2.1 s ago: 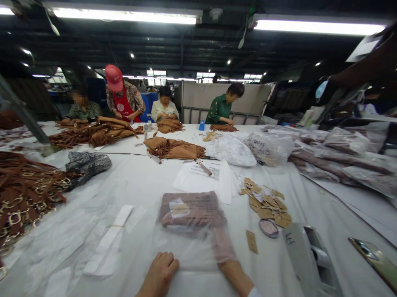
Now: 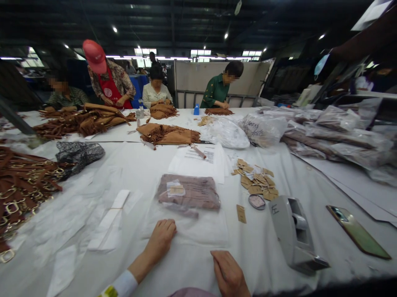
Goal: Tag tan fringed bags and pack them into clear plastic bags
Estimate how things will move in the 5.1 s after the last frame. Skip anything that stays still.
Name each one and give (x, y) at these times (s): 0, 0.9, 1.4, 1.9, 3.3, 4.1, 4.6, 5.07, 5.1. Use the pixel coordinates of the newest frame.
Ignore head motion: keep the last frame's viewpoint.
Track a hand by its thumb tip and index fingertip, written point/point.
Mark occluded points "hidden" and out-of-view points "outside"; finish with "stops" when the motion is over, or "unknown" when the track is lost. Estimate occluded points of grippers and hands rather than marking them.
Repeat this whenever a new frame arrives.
clear plastic bag: (187, 210) (186, 207) (183, 207) (176, 213) (175, 225) (177, 224) (172, 229) stops
folded tan fringed bag: (188, 192) (188, 192) (188, 192) (188, 192) (176, 221) (176, 221) (173, 224) (168, 224) (168, 224)
left hand: (173, 229)/(176, 232) (138, 222)/(153, 209) (148, 231)/(162, 224) (131, 242)/(147, 237) (134, 229)/(138, 232) (157, 233)/(159, 221) (193, 248)/(194, 227) stops
right hand: (218, 262)/(210, 253) (196, 221)/(189, 210) (198, 221)/(190, 219) (221, 215)/(213, 208) (212, 213)/(214, 223) (208, 215)/(213, 220) (236, 219)/(234, 221) (315, 249)/(310, 253) (314, 249)/(309, 252)

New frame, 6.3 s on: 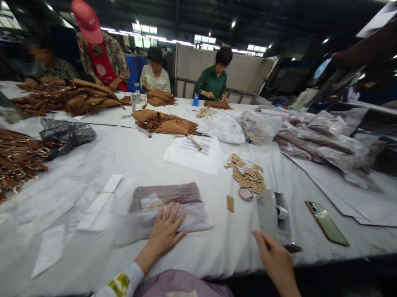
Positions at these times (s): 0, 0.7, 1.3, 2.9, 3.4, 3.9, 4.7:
strip of clear tape: (248, 245) (185, 204) (187, 205) hidden hidden hidden hidden
strip of clear tape: hidden hidden hidden hidden (304, 249) (277, 268) (131, 206)
right hand: (255, 235)/(253, 236) (190, 203)/(190, 206) (186, 194)/(186, 186) (307, 238)/(300, 244) (310, 258)/(306, 259) (281, 266)/(277, 277) (141, 210)/(141, 214)

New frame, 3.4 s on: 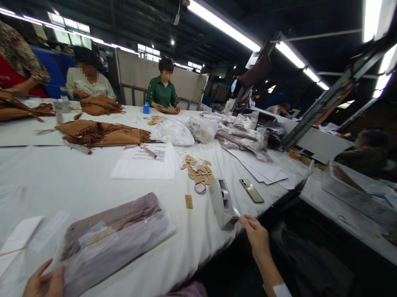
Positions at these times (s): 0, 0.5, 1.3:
strip of clear tape: (237, 214) (224, 237) (55, 251)
right hand: (240, 218)/(239, 220) (226, 234)/(226, 244) (75, 251)/(76, 255)

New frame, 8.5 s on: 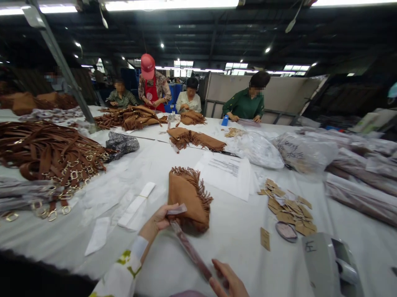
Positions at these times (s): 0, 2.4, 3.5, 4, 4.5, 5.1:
tan fringed bag with wrapped strap: (188, 200) hidden (217, 241) stops
brown cardboard hang tag: (265, 239) (237, 241) (217, 250) (215, 250) (213, 251) (210, 251)
right hand: (209, 275)/(209, 259) (207, 225)/(206, 230) (185, 238)/(183, 242) (181, 242)/(181, 248) (183, 240)/(183, 245) (178, 247)/(176, 252)

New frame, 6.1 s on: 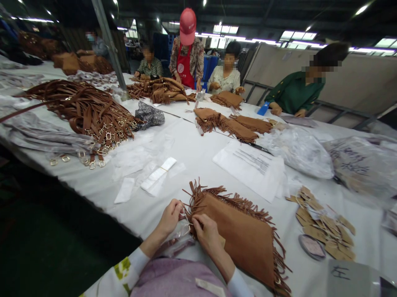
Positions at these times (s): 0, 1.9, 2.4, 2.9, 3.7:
tan fringed bag with wrapped strap: (237, 234) hidden hidden (231, 215) (234, 235)
brown cardboard hang tag: (221, 242) hidden hidden (204, 223) (167, 208)

